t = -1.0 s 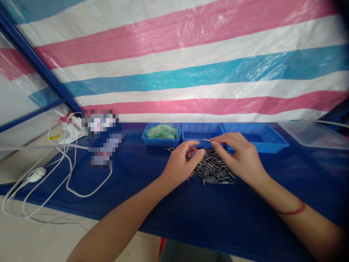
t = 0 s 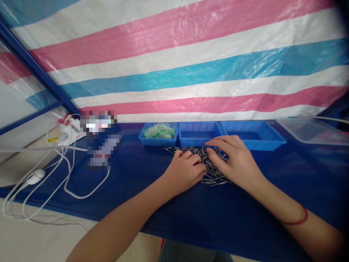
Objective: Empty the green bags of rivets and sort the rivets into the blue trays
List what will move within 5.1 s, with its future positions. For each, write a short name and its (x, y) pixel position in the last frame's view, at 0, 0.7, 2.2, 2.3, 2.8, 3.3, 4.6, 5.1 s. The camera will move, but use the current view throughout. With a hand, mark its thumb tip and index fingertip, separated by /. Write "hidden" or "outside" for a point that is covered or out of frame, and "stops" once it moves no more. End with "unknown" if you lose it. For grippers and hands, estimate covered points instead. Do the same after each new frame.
metal rivet: hidden hidden (199, 154) (201, 152) (203, 154) (202, 143) hidden hidden
left hand: (207, 173)/(202, 171) (208, 175)/(200, 169) (196, 154)/(198, 155) (199, 156)/(203, 154) (204, 161)/(202, 160) (199, 151)/(197, 147) (203, 159)/(203, 160) (204, 157)/(206, 156)
right hand: (210, 151)/(206, 147) (209, 152)/(205, 151) (205, 157)/(202, 159) (206, 156)/(203, 156) (206, 155)/(204, 154) (211, 146)/(207, 147) (208, 153)/(206, 154) (206, 155)/(202, 153)

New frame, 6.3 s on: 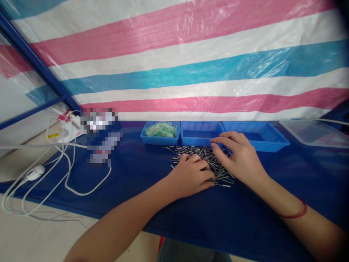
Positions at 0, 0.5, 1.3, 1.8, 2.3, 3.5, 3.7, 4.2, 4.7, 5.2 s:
metal rivet: hidden hidden (206, 149) (206, 148) (210, 139) hidden hidden hidden hidden hidden
metal rivet: hidden hidden hidden hidden hidden (204, 151) (205, 150) (205, 152) (207, 134) (197, 133)
left hand: (216, 187)/(212, 181) (214, 181)/(209, 177) (203, 154)/(205, 149) (202, 152)/(205, 150) (201, 153)/(202, 145) (202, 154)/(202, 156) (203, 154)/(204, 156) (209, 159)/(207, 159) (211, 165)/(211, 160) (214, 182)/(210, 179)
right hand: (215, 146)/(211, 143) (214, 150)/(210, 149) (209, 155)/(206, 153) (207, 152)/(204, 154) (212, 143)/(211, 142) (211, 153)/(208, 155) (209, 155)/(207, 155) (209, 156)/(207, 155) (211, 137)/(211, 135) (212, 146)/(209, 144)

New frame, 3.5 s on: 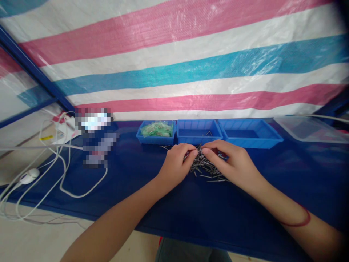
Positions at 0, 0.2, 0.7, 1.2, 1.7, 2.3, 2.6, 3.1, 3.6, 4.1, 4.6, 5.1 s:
metal rivet: (198, 150) (200, 149) (200, 151) (202, 133) (192, 132) hidden hidden hidden hidden hidden hidden hidden
metal rivet: hidden hidden hidden hidden hidden (199, 149) (201, 150) (199, 148) (200, 148) (203, 131) (200, 132) hidden
left hand: (197, 153)/(197, 155) (197, 153)/(199, 154) (203, 158)/(202, 157) (206, 164)/(205, 159) (209, 180)/(206, 177) (199, 152)/(197, 153) (202, 152)/(202, 155) (197, 151)/(198, 149) (198, 150)/(199, 148) (206, 168)/(203, 163) (211, 183)/(207, 177) (211, 180)/(207, 177)
right hand: (205, 152)/(202, 154) (203, 153)/(201, 154) (203, 155)/(201, 154) (205, 136)/(206, 133) (207, 145)/(204, 142) (200, 156)/(199, 153) (203, 153)/(202, 154) (201, 154)/(199, 153) (200, 154)/(201, 152) (206, 137)/(205, 133) (207, 147)/(203, 138) (207, 151)/(202, 146)

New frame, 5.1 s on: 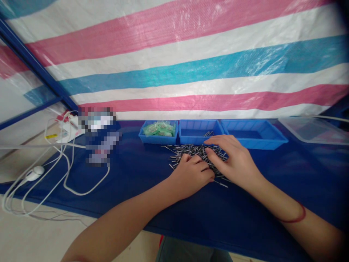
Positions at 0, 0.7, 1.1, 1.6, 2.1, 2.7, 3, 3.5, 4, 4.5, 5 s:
metal rivet: hidden hidden hidden hidden hidden hidden hidden hidden (204, 156) (206, 148) (203, 150)
left hand: (214, 180)/(209, 177) (205, 168)/(201, 169) (206, 177)/(204, 171) (215, 186)/(208, 171) (211, 181)/(206, 177) (216, 187)/(215, 182) (222, 189)/(219, 179) (216, 179)/(212, 176) (200, 158)/(199, 159) (204, 157)/(203, 149) (200, 151)/(199, 152)
right hand: (209, 151)/(205, 146) (208, 153)/(206, 157) (209, 155)/(208, 159) (207, 156)/(207, 161) (206, 159)/(206, 163) (207, 159)/(207, 164) (207, 158)/(207, 164) (208, 156)/(208, 162) (206, 160)/(209, 167) (209, 151)/(205, 154) (204, 153)/(201, 160)

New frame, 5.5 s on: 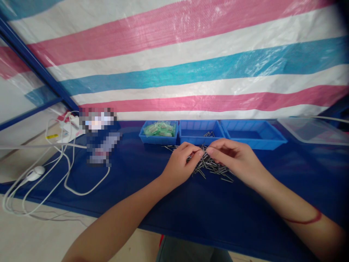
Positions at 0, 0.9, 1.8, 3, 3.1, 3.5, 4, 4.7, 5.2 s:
metal rivet: (205, 149) (208, 134) hidden hidden hidden hidden hidden hidden hidden
metal rivet: hidden hidden (205, 149) (206, 131) (206, 131) hidden hidden hidden hidden
left hand: (202, 154)/(203, 156) (214, 174)/(211, 173) (203, 154)/(204, 154) (212, 193)/(210, 186) (209, 188)/(207, 185) (198, 180)/(203, 179) (196, 176)/(200, 178) (201, 177)/(206, 177) (204, 172)/(203, 172)
right hand: (207, 152)/(208, 154) (215, 142)/(210, 138) (209, 151)/(207, 153) (214, 140)/(212, 137) (215, 141)/(212, 139) (214, 145)/(211, 145) (213, 146)/(210, 149) (210, 150)/(209, 153) (211, 151)/(208, 155)

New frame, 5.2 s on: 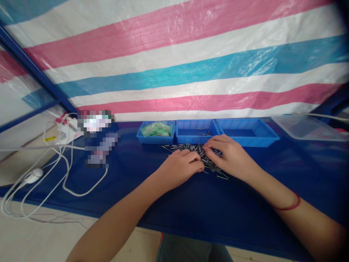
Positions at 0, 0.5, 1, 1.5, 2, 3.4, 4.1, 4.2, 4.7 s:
metal rivet: hidden hidden hidden hidden hidden (199, 150) (199, 144) (203, 133) hidden
left hand: (200, 170)/(200, 170) (192, 148)/(193, 145) (196, 151)/(196, 152) (194, 153)/(196, 150) (196, 170)/(196, 168) (200, 157)/(200, 155) (199, 153)/(196, 145) (200, 155)/(197, 144) (196, 164)/(200, 164)
right hand: (206, 149)/(203, 153) (198, 159)/(194, 162) (196, 160)/(194, 162) (199, 158)/(197, 161) (205, 154)/(205, 155) (201, 152)/(200, 154) (206, 148)/(202, 149) (210, 139)/(205, 138) (212, 140)/(209, 139)

